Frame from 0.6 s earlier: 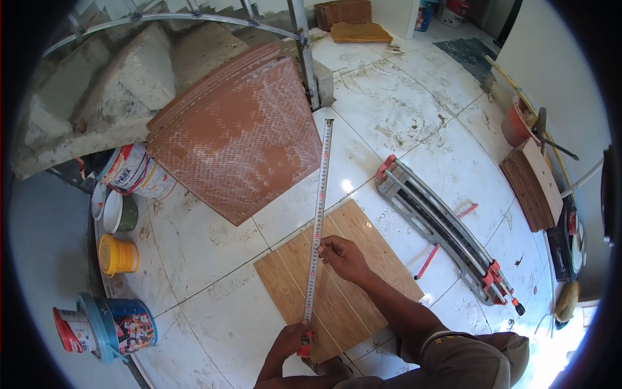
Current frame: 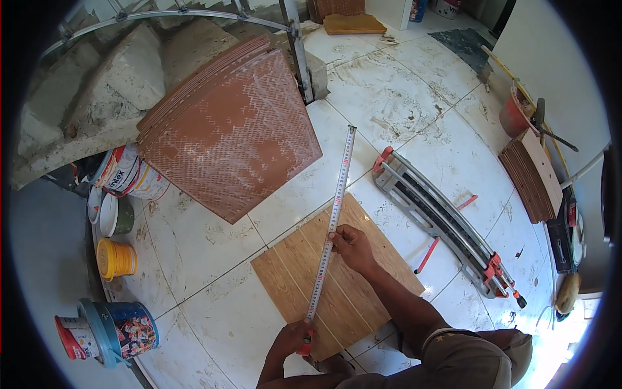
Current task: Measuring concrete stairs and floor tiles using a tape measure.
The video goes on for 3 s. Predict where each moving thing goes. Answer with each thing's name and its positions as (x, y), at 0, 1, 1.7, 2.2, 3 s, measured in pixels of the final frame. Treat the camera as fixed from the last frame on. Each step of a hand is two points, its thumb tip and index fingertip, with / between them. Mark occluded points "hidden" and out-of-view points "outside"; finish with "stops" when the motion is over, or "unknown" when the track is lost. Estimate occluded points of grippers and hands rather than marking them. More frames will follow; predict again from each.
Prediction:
red tape measure: (305, 343) (298, 344) (287, 348) (268, 339) (222, 308)
left hand: (307, 320)/(313, 331) (301, 323)/(308, 336) (300, 326)/(300, 341) (276, 319)/(275, 333) (237, 287)/(230, 302)
right hand: (331, 234)/(330, 239) (332, 236)/(335, 238) (344, 228)/(343, 230) (346, 221)/(349, 205) (313, 226)/(308, 221)

